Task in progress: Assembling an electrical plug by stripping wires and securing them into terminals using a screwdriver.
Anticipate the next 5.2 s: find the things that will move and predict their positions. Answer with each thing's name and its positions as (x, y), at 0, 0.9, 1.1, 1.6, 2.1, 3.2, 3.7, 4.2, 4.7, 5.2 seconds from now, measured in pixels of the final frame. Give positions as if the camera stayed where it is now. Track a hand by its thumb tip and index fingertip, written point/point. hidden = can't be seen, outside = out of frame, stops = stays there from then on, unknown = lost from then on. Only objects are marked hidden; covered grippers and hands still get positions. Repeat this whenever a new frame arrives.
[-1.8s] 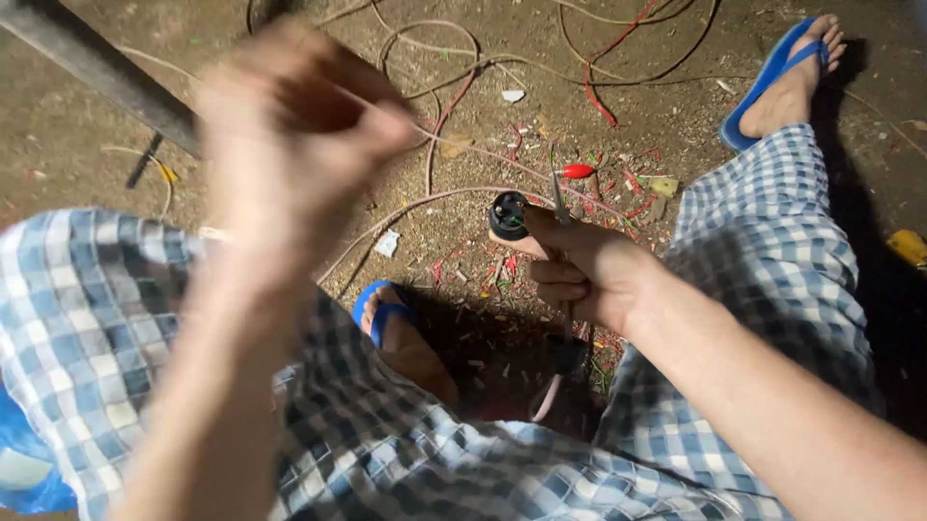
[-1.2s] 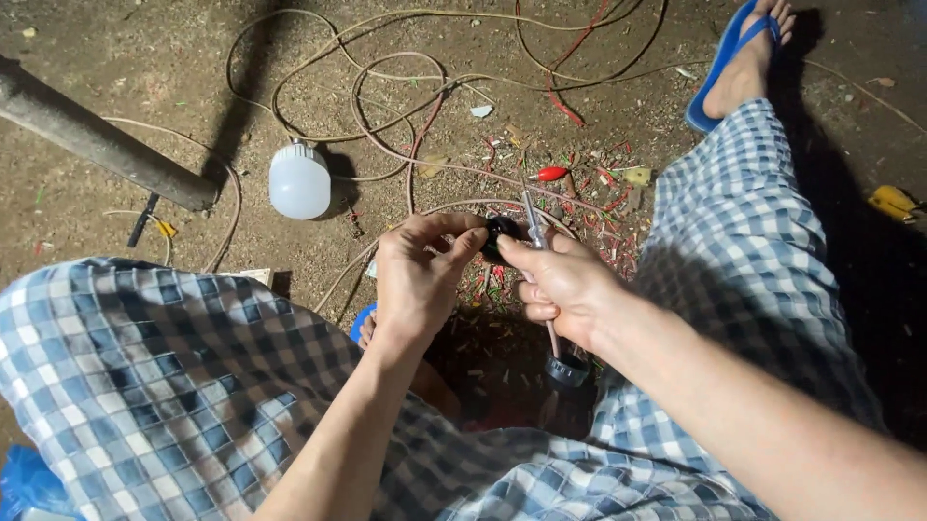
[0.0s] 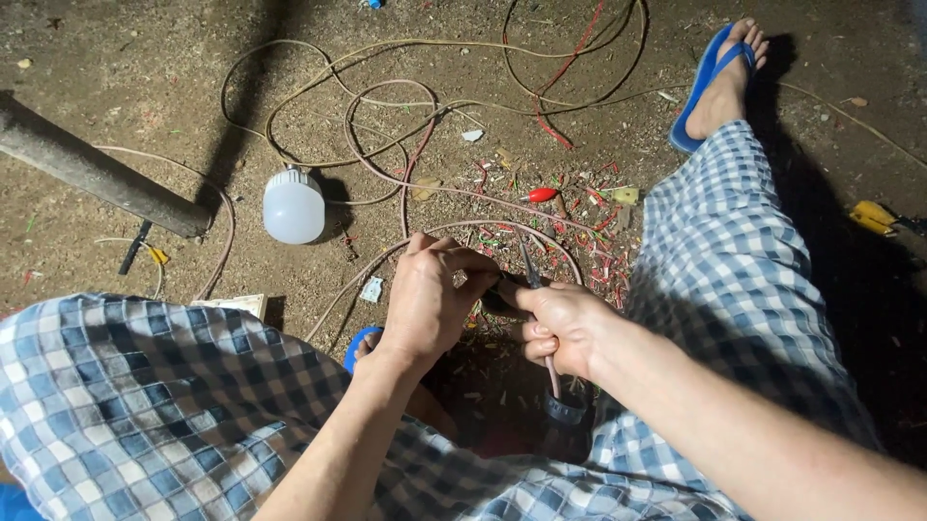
pink electrical cable: (553, 376) (549, 373) (549, 370) (549, 375) (555, 379) (557, 391) stops
left hand: (489, 274)/(497, 269) (490, 272)/(502, 263) (489, 273)/(502, 264) (486, 274)/(500, 264) (487, 274)/(497, 274) (489, 291)/(500, 287) (491, 288)/(503, 286) (490, 288)/(500, 287) (489, 289)/(496, 279) (487, 296)/(487, 274)
right hand: (515, 293)/(518, 297) (511, 298)/(513, 300) (512, 299)/(515, 299) (514, 304)/(517, 298) (514, 309)/(514, 297) (509, 319)/(502, 313) (524, 326)/(519, 317) (524, 328)/(515, 317) (527, 329)/(524, 318) (524, 337)/(504, 325)

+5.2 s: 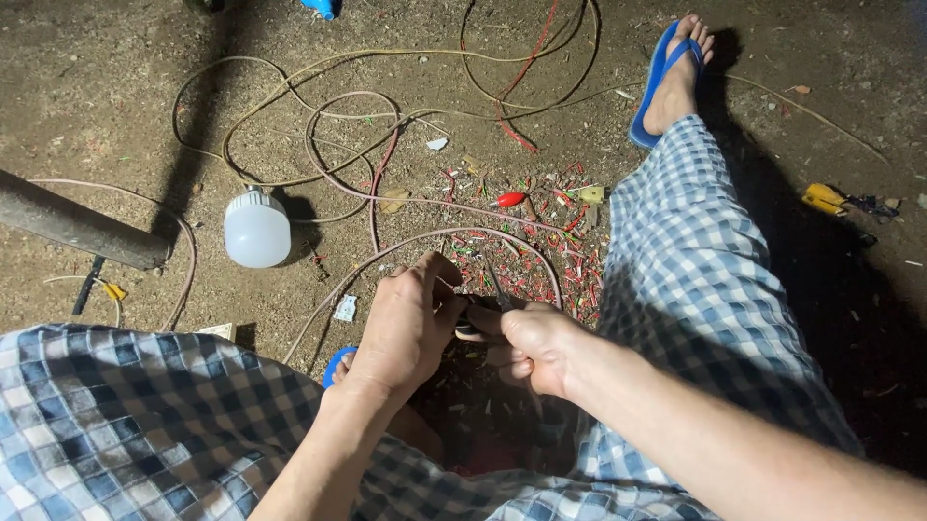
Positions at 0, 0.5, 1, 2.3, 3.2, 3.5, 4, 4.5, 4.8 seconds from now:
left hand: (458, 306)/(456, 283) (456, 305)/(454, 276) (458, 309)/(466, 275) (459, 309)/(466, 267) (462, 306)/(472, 270) (459, 308)/(476, 269) (463, 305)/(464, 264) stops
right hand: (498, 344)/(478, 333) (480, 327)/(476, 319) (479, 327)/(479, 331) (496, 335)/(491, 323) (498, 339)/(491, 320) (499, 341)/(491, 321) (497, 335)/(495, 323) (498, 333)/(495, 318) (486, 333)/(485, 318)

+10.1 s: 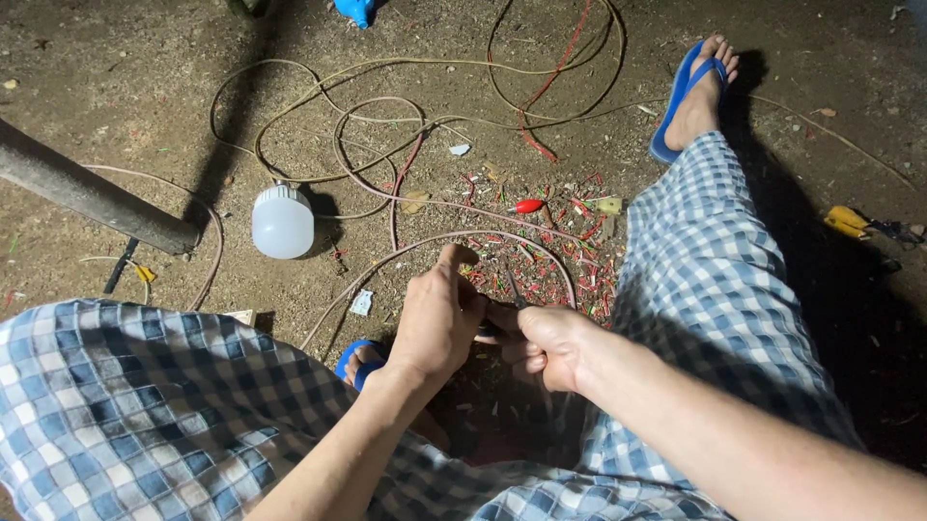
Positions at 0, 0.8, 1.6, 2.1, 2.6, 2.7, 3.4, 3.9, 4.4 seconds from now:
left hand: (475, 302)/(476, 261) (473, 301)/(484, 261) (470, 307)/(491, 269) (473, 306)/(459, 270) (472, 301)/(496, 266) (475, 306)/(503, 274) (472, 303)/(460, 267) (472, 307)/(496, 285) (469, 298)/(472, 261)
right hand: (489, 316)/(490, 322) (493, 327)/(495, 327) (486, 323)/(493, 334) (492, 325)/(494, 326) (499, 335)/(492, 330) (502, 337)/(493, 330) (489, 321)/(492, 324) (509, 345)/(500, 327) (492, 323)/(494, 324)

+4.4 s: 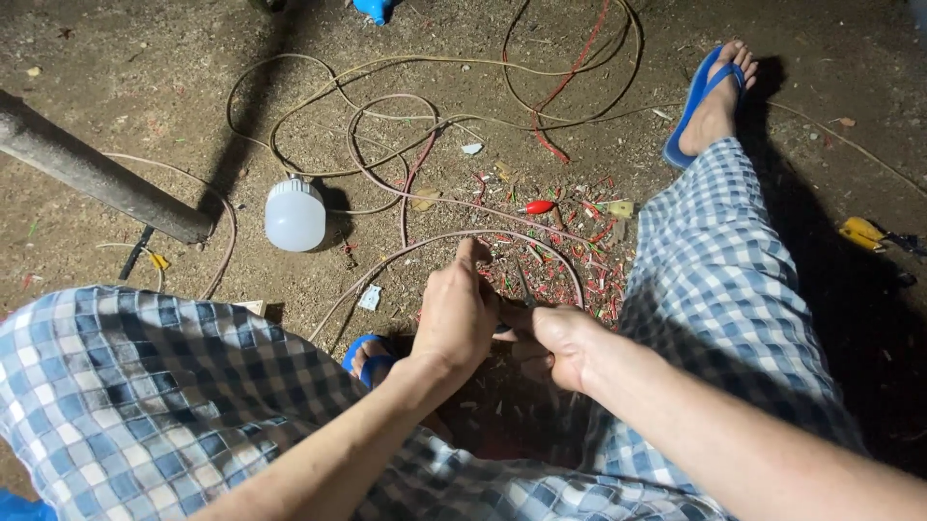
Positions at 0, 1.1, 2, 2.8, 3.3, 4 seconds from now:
black round plug body: (503, 324) (491, 335) (504, 326) (502, 319) (487, 270) (478, 268)
clear-handled tester screwdriver: (527, 295) (522, 304) (529, 300) (530, 296) (529, 264) (512, 260)
pink electrical cable: (555, 401) (555, 403) (560, 404) (558, 395) (544, 362) (532, 365)
black plug cap: hidden (561, 434) hidden hidden (548, 395) (530, 399)
left hand: (481, 296)/(485, 260) (481, 308)/(499, 272) (481, 305)/(463, 266) (486, 298)/(484, 248) (468, 276)/(475, 274) (480, 275)/(478, 275)
right hand: (503, 322)/(505, 323) (524, 340)/(516, 330) (527, 333)/(514, 328) (528, 324)/(521, 319) (497, 272)/(503, 285) (495, 265)/(495, 280)

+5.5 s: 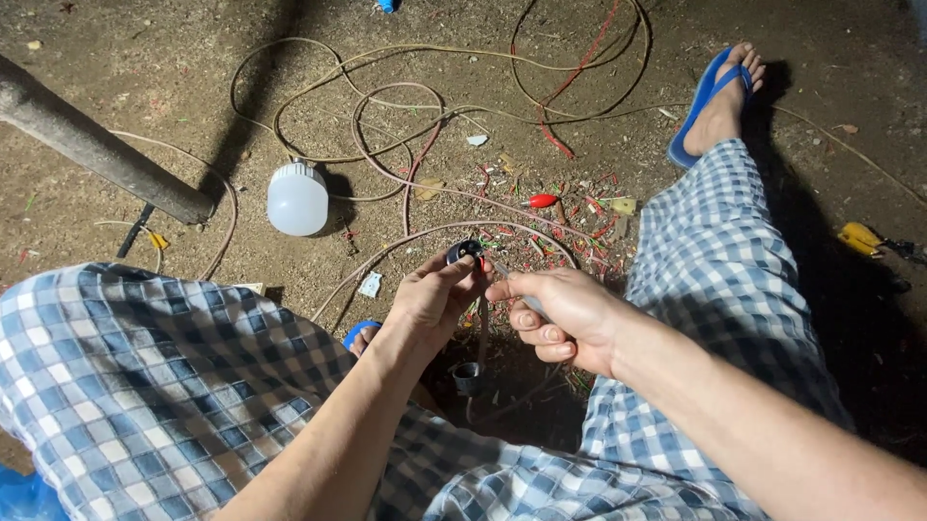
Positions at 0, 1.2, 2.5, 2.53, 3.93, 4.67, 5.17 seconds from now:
black round plug body: (463, 256) (460, 255) (449, 269) (449, 269) (460, 253) (465, 242) (460, 233)
clear-handled tester screwdriver: (530, 301) (544, 250) (524, 277) (517, 279) hidden hidden hidden
pink electrical cable: (482, 330) (481, 330) (471, 343) (471, 343) (481, 324) (484, 315) (485, 306)
black plug cap: (468, 378) (466, 379) (463, 399) (463, 399) (471, 379) (475, 370) (481, 364)
left hand: (466, 256)/(460, 248) (473, 260)/(451, 241) (460, 275)/(442, 258) (459, 275)/(440, 259) (451, 262)/(460, 257) (459, 260)/(469, 241) (460, 254)/(465, 240)
right hand: (517, 274)/(494, 294) (536, 265)/(509, 257) (551, 278)/(534, 275) (553, 284)/(537, 274) (772, 72)/(762, 55) (737, 28)/(759, 61) (581, 53)/(560, 97)

